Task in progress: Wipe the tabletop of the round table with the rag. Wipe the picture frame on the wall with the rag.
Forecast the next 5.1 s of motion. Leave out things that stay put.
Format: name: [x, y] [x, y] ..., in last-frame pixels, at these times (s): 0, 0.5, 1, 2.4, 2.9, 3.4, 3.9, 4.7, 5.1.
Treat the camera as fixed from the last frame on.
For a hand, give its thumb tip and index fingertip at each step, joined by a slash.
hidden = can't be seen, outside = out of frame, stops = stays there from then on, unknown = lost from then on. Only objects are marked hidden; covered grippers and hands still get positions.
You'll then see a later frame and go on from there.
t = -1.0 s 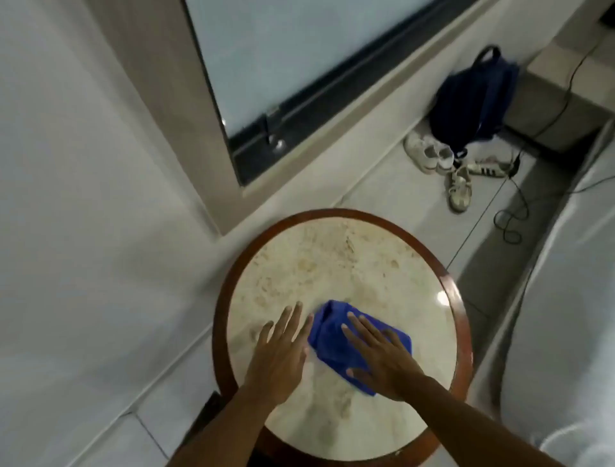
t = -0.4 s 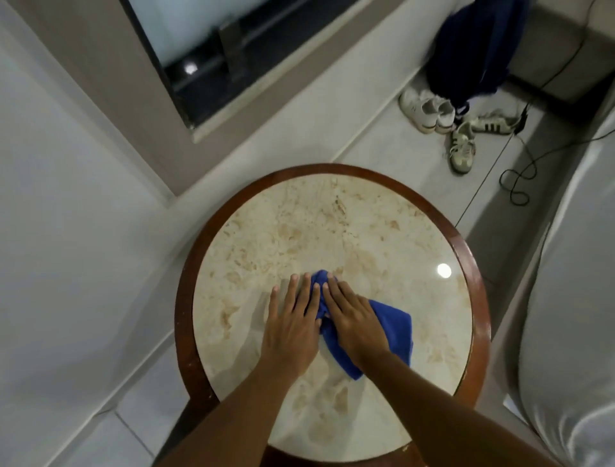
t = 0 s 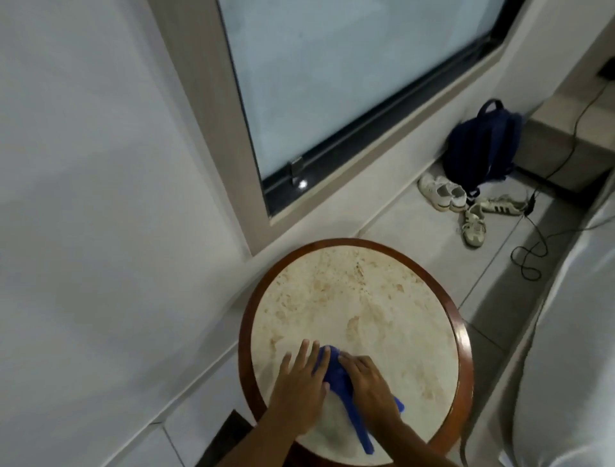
blue rag: [354, 393] [58, 373] hidden hidden hidden hidden hidden hidden hidden
left hand: [325, 378]/[324, 343] [69, 410]/[82, 293] unknown
right hand: [348, 376]/[340, 357] [86, 281]/[32, 263] unknown

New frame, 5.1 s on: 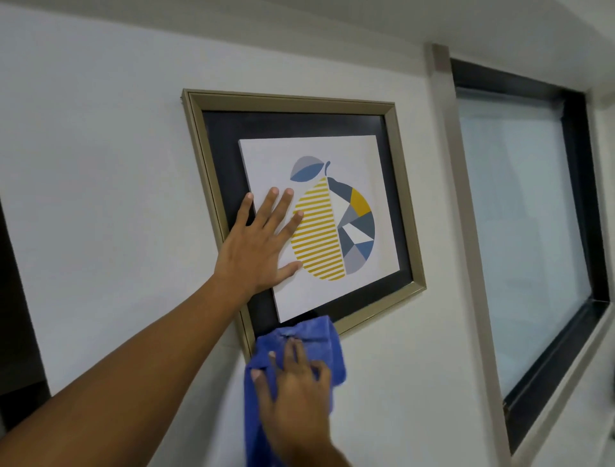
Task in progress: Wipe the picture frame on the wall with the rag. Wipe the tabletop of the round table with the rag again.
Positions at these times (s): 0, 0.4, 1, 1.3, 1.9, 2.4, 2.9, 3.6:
blue rag: [291, 371] [404, 312] [359, 339] [407, 303] [406, 308] [335, 351] [500, 414] outside
left hand: [302, 259]/[299, 204] [302, 261]/[299, 205] [303, 261]/[299, 205] [306, 263]/[303, 208] [301, 265]/[301, 211] [309, 274]/[309, 220] [484, 377]/[481, 341] outside
right hand: [261, 357]/[281, 336] [380, 291]/[405, 279] [327, 316]/[359, 292] [379, 281]/[407, 272] [385, 291]/[402, 276] [300, 353]/[315, 322] [495, 369]/[483, 377] outside

